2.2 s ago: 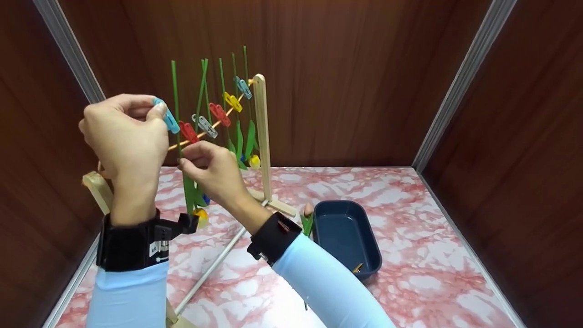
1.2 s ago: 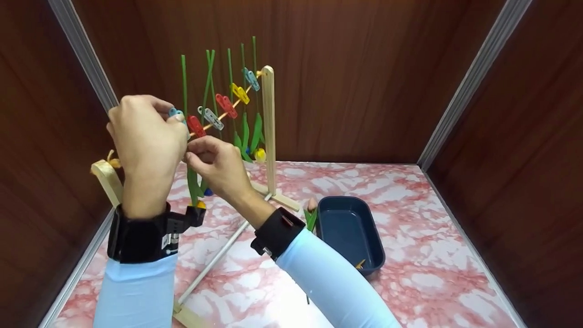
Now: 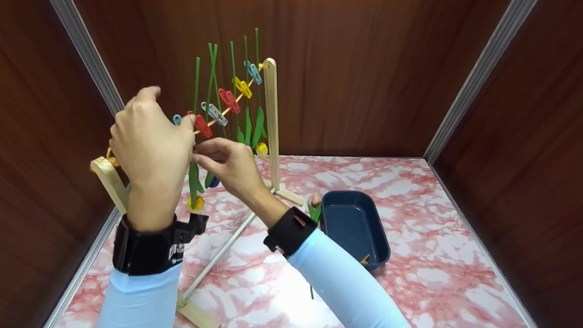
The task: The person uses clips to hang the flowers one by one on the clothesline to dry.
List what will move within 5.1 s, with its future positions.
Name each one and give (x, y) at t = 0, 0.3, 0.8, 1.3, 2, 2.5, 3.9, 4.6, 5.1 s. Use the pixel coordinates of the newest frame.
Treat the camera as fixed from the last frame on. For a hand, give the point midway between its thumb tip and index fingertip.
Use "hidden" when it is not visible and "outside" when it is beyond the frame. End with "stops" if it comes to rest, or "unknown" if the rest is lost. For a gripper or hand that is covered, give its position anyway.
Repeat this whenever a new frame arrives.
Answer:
orange clothespin: (365, 260) (365, 260) (365, 260) (365, 260) (357, 244) (341, 195) (306, 183) (296, 178) (294, 177)
left hand: (180, 99) (192, 86) (297, 165) (293, 207) (285, 218) (292, 206) (302, 182) (302, 176) (298, 169)
right hand: (200, 152) (237, 154) (328, 176) (364, 238) (360, 242) (343, 197) (304, 187) (298, 188) (293, 184)

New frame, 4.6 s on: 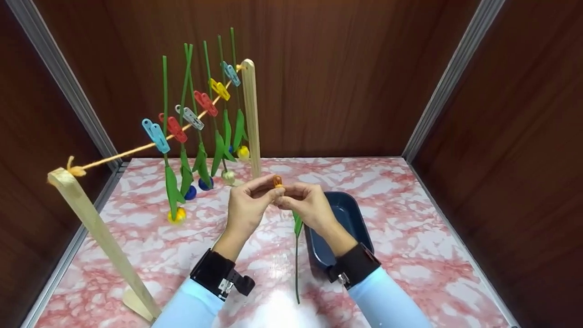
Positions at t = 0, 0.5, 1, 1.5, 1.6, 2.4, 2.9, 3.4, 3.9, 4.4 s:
orange clothespin: (278, 183) (276, 182) (270, 176) (265, 176) (263, 175) (197, 117) (127, 110) (121, 117) (127, 130) (130, 137)
pink tulip with green stem: (297, 239) (297, 239) (297, 239) (294, 239) (293, 239) (243, 167) (162, 167) (134, 175) (140, 174) (140, 173)
left hand: (285, 180) (280, 173) (274, 163) (270, 163) (269, 161) (206, 96) (121, 78) (121, 105) (131, 114) (125, 117)
right hand: (280, 192) (276, 188) (294, 228) (293, 236) (292, 236) (245, 164) (166, 167) (143, 173) stops

